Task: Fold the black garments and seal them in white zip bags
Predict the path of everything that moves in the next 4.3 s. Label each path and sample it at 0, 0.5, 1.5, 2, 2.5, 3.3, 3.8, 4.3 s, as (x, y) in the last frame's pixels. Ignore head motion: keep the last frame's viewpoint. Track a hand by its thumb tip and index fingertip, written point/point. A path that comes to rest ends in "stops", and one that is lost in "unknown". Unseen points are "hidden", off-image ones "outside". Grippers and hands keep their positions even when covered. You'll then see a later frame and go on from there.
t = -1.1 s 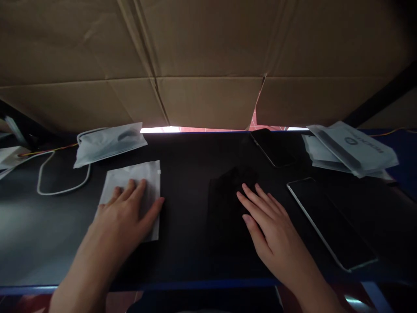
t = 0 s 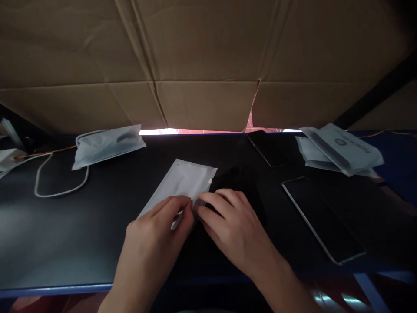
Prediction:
frosted white zip bag with barcode label: (175, 196) (170, 192) (179, 199) (175, 219) (173, 216) (174, 221) (171, 222) (181, 220)
black garment: (236, 200) (231, 209) (225, 204) (216, 210) (211, 209) (195, 216) (185, 219) (189, 219)
left hand: (186, 208)/(191, 209) (177, 197)/(180, 199) (204, 198)/(208, 197) (196, 208)/(201, 182) (203, 221)/(203, 180) (196, 215)/(195, 181) (194, 221)/(195, 181) (185, 212)/(189, 181)
right hand: (205, 214)/(195, 210) (220, 235)/(205, 209) (200, 222)/(195, 208) (210, 253)/(187, 224) (191, 228)/(183, 217) (194, 236)/(191, 234) (194, 246)/(189, 253) (208, 248)/(194, 230)

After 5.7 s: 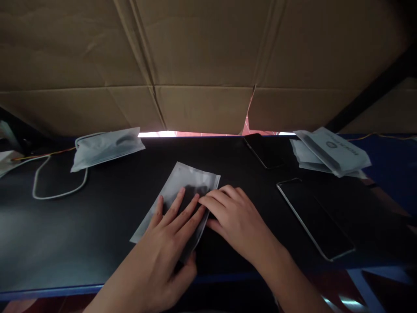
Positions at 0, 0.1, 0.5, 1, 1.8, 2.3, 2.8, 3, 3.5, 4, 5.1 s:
frosted white zip bag with barcode label: (177, 211) (179, 213) (181, 215) (185, 218) (184, 218) (180, 217) (121, 211) (115, 216) (115, 216) (123, 208) (188, 208)
black garment: (186, 213) (187, 213) (186, 215) (188, 218) (187, 220) (185, 214) (130, 207) (127, 209) (127, 209) (135, 203) (194, 201)
left hand: (184, 249)/(207, 205) (176, 254)/(208, 206) (202, 241)/(213, 203) (217, 174)/(218, 180) (208, 164)/(210, 170) (204, 221)/(199, 183) (143, 216)/(145, 186) (197, 229)/(198, 194) (220, 230)/(219, 199) (139, 213)/(136, 187) (190, 243)/(207, 238)
right hand: (207, 215)/(198, 204) (207, 203)/(202, 207) (226, 198)/(220, 183) (215, 195)/(212, 197) (205, 223)/(212, 244) (235, 217)/(226, 210) (229, 220)/(227, 198) (229, 221)/(227, 198) (229, 221)/(226, 198) (228, 219)/(226, 198) (211, 244)/(202, 245)

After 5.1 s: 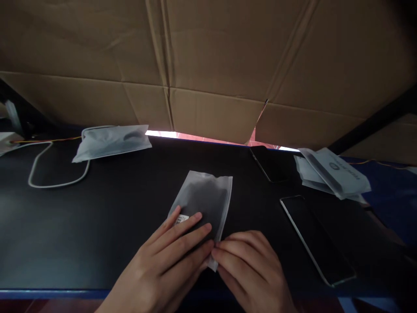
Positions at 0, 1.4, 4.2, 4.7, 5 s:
frosted white zip bag with barcode label: (199, 216) (206, 232) (120, 211) stops
black garment: (205, 209) (210, 226) (217, 236) (214, 235) (203, 228)
left hand: (195, 253)/(215, 249) (210, 289)/(223, 258) (164, 215)/(174, 207) (185, 209)/(194, 180) (192, 200)/(192, 171)
right hand: (220, 257)/(209, 257) (247, 209)/(243, 205) (273, 225)/(256, 216) (266, 193)/(264, 199) (248, 225)/(243, 216)

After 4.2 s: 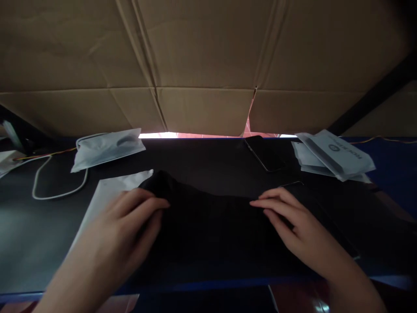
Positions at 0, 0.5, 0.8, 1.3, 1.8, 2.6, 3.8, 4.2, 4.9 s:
black garment: (208, 230) (208, 229) (198, 224) (194, 224) (199, 226) (211, 231) (210, 227) (191, 213) (192, 210)
left hand: (156, 214)/(166, 206) (179, 207)/(187, 178) (187, 197)/(185, 169) (198, 216)/(202, 189) (190, 289)/(210, 270) (200, 181)/(196, 157) (182, 204)/(196, 192) (216, 213)/(217, 189) (162, 191)/(149, 209)
right hand: (269, 215)/(251, 207) (260, 183)/(259, 190) (243, 217)/(239, 208) (266, 229)/(251, 212) (240, 205)/(232, 190) (236, 178)/(229, 173) (254, 209)/(244, 195) (221, 214)/(219, 190) (221, 214)/(221, 190)

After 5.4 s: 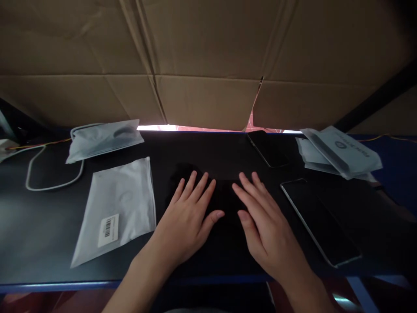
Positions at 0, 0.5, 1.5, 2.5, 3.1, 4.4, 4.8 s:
frosted white zip bag with barcode label: (121, 209) (121, 209) (121, 209) (176, 220) (172, 212) (179, 222) (184, 215)
black garment: (218, 209) (210, 207) (233, 210) (235, 205) (230, 211) (214, 222) (210, 217)
left hand: (220, 209)/(216, 182) (174, 195)/(163, 182) (240, 230)/(235, 193) (168, 210)/(168, 222) (186, 209)/(185, 217) (188, 226)/(200, 203) (204, 247)/(206, 192)
right hand: (239, 211)/(231, 185) (222, 216)/(216, 193) (251, 213)/(240, 189) (205, 235)/(193, 233) (243, 232)/(218, 218) (217, 264)/(191, 237) (201, 235)/(184, 227)

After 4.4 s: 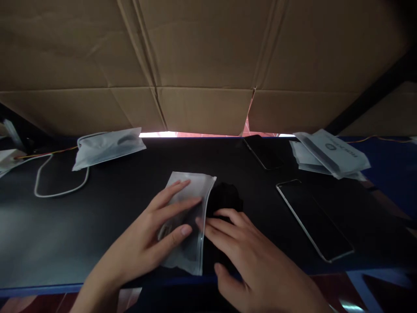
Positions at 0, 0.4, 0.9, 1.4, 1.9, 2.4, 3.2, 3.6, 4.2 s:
frosted white zip bag with barcode label: (182, 223) (187, 216) (183, 219) (183, 221) (183, 228) (177, 224) (167, 208) (173, 201) (178, 209)
black garment: (215, 222) (211, 218) (199, 219) (191, 219) (186, 224) (182, 221) (171, 211) (176, 203) (183, 207)
left hand: (191, 225)/(201, 204) (206, 244)/(207, 194) (197, 234)/(204, 196) (193, 243)/(205, 199) (198, 238)/(201, 191) (191, 231)/(191, 189) (168, 238)/(187, 198) (164, 227)/(183, 197) (169, 245)/(194, 204)
right hand: (218, 261)/(194, 236) (203, 234)/(187, 228) (199, 240)/(192, 237) (165, 229)/(160, 195) (195, 249)/(181, 231) (207, 221)/(193, 210) (208, 216)/(191, 191) (193, 225)/(190, 198) (199, 210)/(200, 208)

